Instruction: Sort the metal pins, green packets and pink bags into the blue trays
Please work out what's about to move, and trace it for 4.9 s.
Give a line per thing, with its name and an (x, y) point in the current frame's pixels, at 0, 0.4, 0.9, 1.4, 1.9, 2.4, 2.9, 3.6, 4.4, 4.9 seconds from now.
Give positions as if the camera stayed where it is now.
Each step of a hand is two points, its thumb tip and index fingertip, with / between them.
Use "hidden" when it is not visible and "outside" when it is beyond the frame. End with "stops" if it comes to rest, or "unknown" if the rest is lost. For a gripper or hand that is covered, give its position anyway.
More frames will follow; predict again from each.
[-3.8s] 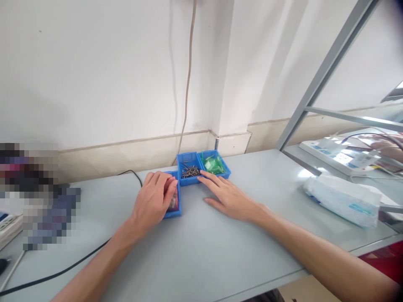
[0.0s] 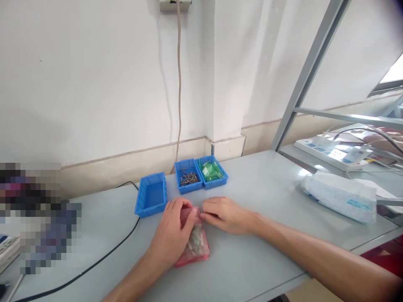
stack of pink bags: (195, 241) (192, 241) (193, 240) (195, 234) (199, 240) (212, 234) (200, 244) (173, 256) (166, 262) (166, 262)
blue tray: (152, 195) (152, 195) (152, 195) (152, 195) (152, 195) (152, 195) (152, 195) (152, 195) (159, 185) (157, 186)
left hand: (193, 211)/(193, 211) (184, 207)/(188, 208) (187, 203)/(193, 209) (188, 198)/(195, 202) (190, 201)/(193, 200) (216, 255)/(212, 209) (195, 259)/(195, 220) (162, 280)/(176, 227) (169, 199)/(171, 187) (205, 228)/(205, 229)
right hand: (202, 216)/(211, 222) (199, 217)/(207, 219) (198, 222)/(207, 220) (202, 199)/(205, 204) (200, 212)/(196, 206) (201, 204)/(200, 202) (196, 218)/(204, 225) (198, 237)/(192, 241) (196, 208)/(199, 215) (205, 201)/(201, 203)

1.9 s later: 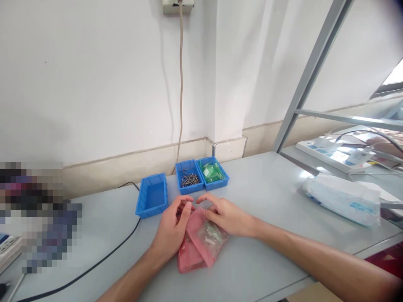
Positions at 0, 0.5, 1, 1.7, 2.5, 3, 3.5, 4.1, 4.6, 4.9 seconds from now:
stack of pink bags: (201, 242) (213, 236) (202, 246) (174, 257) (167, 263) (167, 263) (167, 263) (148, 252) (161, 231) (156, 223)
blue tray: (153, 195) (153, 195) (153, 195) (153, 195) (160, 186) stops
left hand: (190, 202)/(194, 201) (217, 257)/(213, 210) (196, 260)/(196, 221) (162, 282)/(176, 227) (170, 200)/(171, 187) (206, 230)/(205, 230) (196, 230)/(187, 240) (175, 273)/(177, 237) (178, 247)/(182, 216) (177, 244)/(177, 213)
right hand: (201, 213)/(197, 207) (201, 204)/(200, 203) (197, 219)/(205, 226) (199, 239)/(192, 242) (196, 208)/(200, 216) (206, 202)/(202, 204) (205, 203)/(197, 199) (203, 208)/(195, 198) (207, 197)/(198, 186) (207, 200)/(197, 181)

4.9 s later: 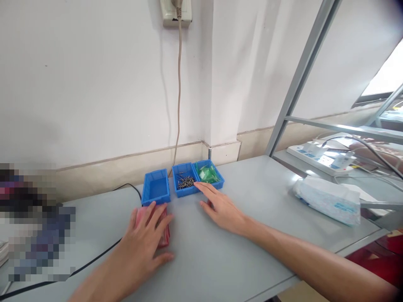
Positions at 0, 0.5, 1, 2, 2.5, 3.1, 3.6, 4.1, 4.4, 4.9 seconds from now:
stack of pink bags: (153, 225) (158, 238) stops
blue tray: (185, 180) (193, 197) (188, 184) (193, 189) (193, 188) (197, 177) (191, 172) (185, 175) (183, 177) (182, 177)
pile of metal pins: (186, 182) (195, 200) (191, 190) (191, 208) (192, 225) stops
left hand: (174, 247)/(174, 216) (191, 219)/(190, 218) (184, 209)/(184, 213) (199, 234)/(202, 216) (199, 233)/(204, 212) (195, 218)/(192, 212) (184, 193)/(186, 192) (182, 187)/(182, 187) (181, 189)/(182, 187) (171, 205)/(171, 195)
right hand: (203, 202)/(194, 184) (206, 193)/(201, 192) (208, 188)/(201, 185) (204, 204)/(204, 185) (205, 203)/(204, 183) (209, 185)/(210, 180) (209, 184)/(205, 178) (208, 188)/(206, 182) (207, 189)/(205, 182) (212, 183)/(212, 171)

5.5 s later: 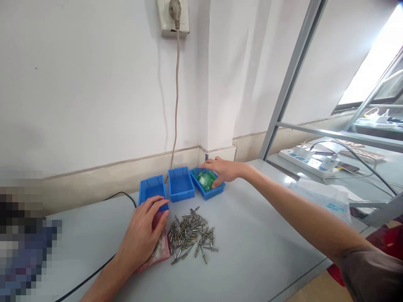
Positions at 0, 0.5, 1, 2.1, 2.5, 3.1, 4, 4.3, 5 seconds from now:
bunch of green packets: (207, 179) (204, 182) (206, 183) (202, 182) (200, 181) (210, 194) (210, 221) (211, 222) (217, 224)
right hand: (213, 188)/(198, 168) (211, 193)/(196, 180) (208, 194)/(195, 179) (208, 189)/(197, 181) (203, 182)/(195, 180) (210, 202)/(200, 191) (204, 247)/(202, 204) (207, 253)/(204, 203) (211, 187)/(203, 182)

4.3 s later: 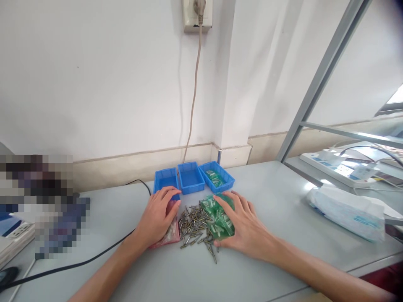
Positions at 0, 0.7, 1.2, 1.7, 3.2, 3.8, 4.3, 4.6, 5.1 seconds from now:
bunch of green packets: (220, 216) (227, 221) stops
small bunch of green packets: (215, 178) (215, 178) (216, 180) (215, 179) (215, 178) (226, 200) (245, 203) (241, 206) (249, 212)
right hand: (214, 244)/(214, 198) (223, 182)/(215, 178) (222, 186)/(208, 178) (218, 186)/(212, 178) (215, 181)/(213, 176) (232, 200)/(225, 198) (250, 206)/(238, 199) (239, 220)/(230, 197) (228, 203)/(221, 192)

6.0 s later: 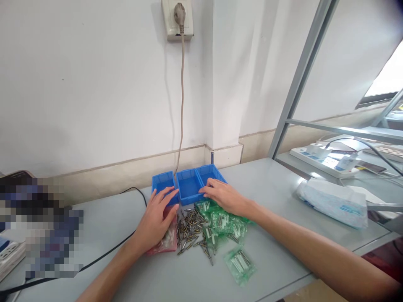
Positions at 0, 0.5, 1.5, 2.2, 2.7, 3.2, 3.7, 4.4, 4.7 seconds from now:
stack of pink bags: (167, 239) (167, 239) (167, 239) (167, 239) (169, 238) (170, 229) (168, 233) stops
left hand: (176, 205)/(180, 191) (178, 207)/(184, 195) (178, 208)/(184, 195) (177, 207)/(182, 194) (174, 209)/(179, 207) (184, 237)/(177, 224) (173, 253)/(173, 211) (170, 214)/(173, 199) (176, 232)/(175, 202)

